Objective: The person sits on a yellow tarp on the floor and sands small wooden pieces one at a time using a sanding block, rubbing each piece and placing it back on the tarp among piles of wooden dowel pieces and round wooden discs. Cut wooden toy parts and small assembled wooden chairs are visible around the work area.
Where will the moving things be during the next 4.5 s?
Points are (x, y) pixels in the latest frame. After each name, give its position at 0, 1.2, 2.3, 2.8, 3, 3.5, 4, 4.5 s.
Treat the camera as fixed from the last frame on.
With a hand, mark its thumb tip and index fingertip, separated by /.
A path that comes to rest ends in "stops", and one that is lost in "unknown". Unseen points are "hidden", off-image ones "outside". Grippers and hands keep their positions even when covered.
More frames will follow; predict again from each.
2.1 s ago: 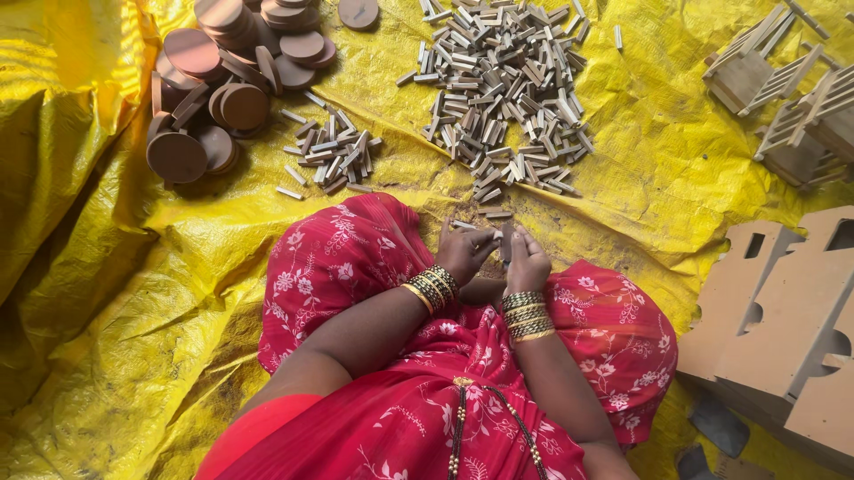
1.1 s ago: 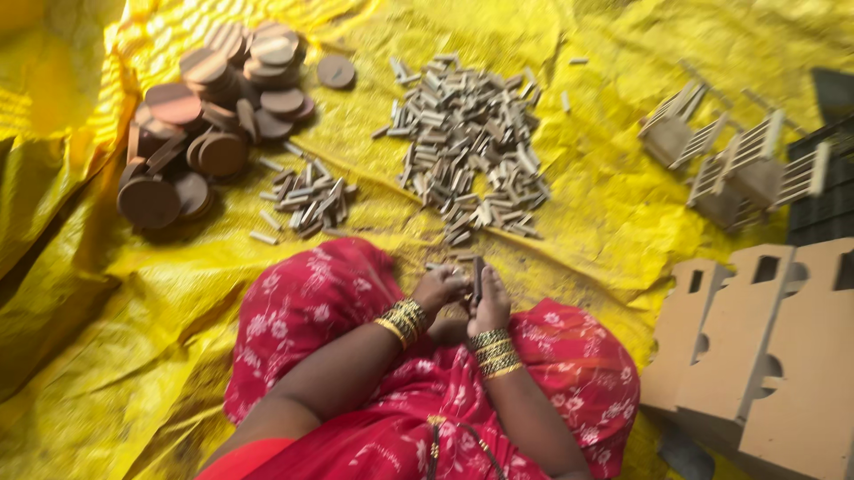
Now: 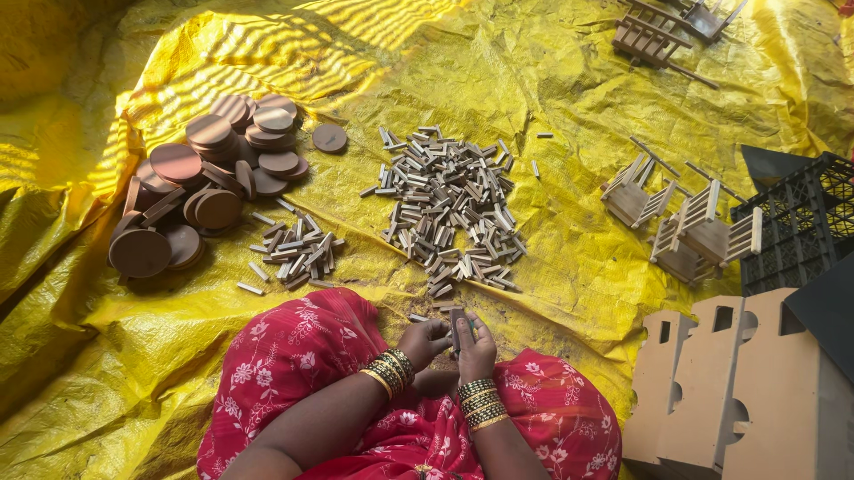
right hand: (463, 319)/(469, 310) (469, 321)/(465, 317) (460, 324)/(456, 320) (457, 326)/(451, 323) (464, 320)/(458, 318) stops

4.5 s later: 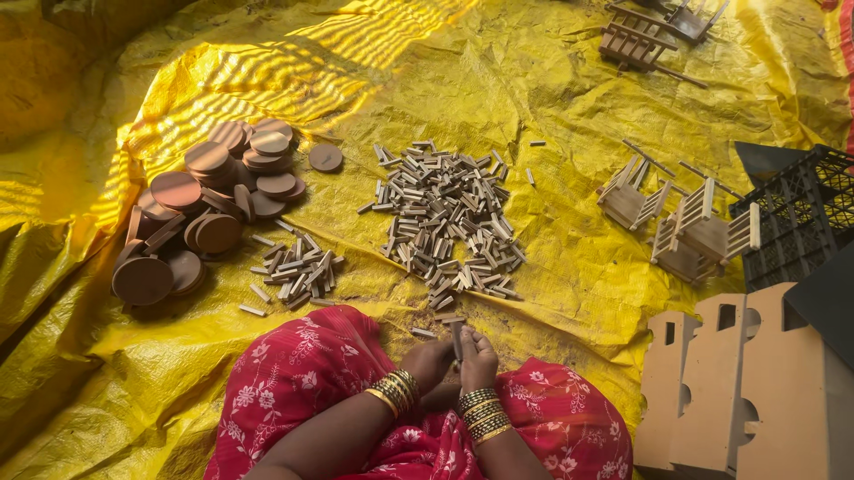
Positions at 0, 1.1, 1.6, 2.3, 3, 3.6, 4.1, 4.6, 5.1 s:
dark brown sanding block: (458, 341) (456, 344) (459, 342) (461, 340) (467, 339) (456, 334) (473, 333) (457, 339) (460, 338)
small wooden dowel piece: hidden hidden hidden (453, 351) (440, 335) (450, 344) (449, 332) (447, 343) (455, 347)
left hand: (456, 354)/(457, 350) (455, 351)/(454, 348) (456, 352)/(455, 349) (460, 361)/(460, 365) (442, 325)/(451, 351) (452, 334)/(454, 351) (453, 335)/(452, 336) (457, 348)/(460, 330) (456, 355)/(457, 350)
right hand: (466, 334)/(461, 333) (468, 335)/(461, 337) (468, 332)/(463, 332) (471, 333)/(467, 333) (470, 334)/(475, 325) (460, 332)/(465, 322) (484, 326)/(482, 318) (469, 329)/(467, 320) (467, 333)/(463, 328)

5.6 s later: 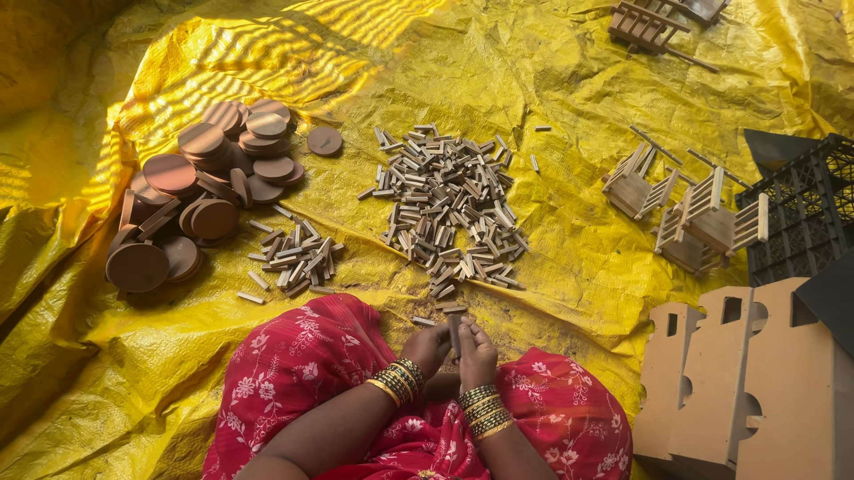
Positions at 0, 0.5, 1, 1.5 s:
dark brown sanding block: (454, 333) (455, 331) (464, 333) (476, 333)
left hand: (453, 340)/(456, 329) (455, 342)/(457, 330) (458, 343)/(457, 337) (397, 283)/(358, 264)
right hand: (465, 324)/(462, 316) (467, 324)/(464, 318) (474, 323)/(472, 317) (483, 322)/(480, 318)

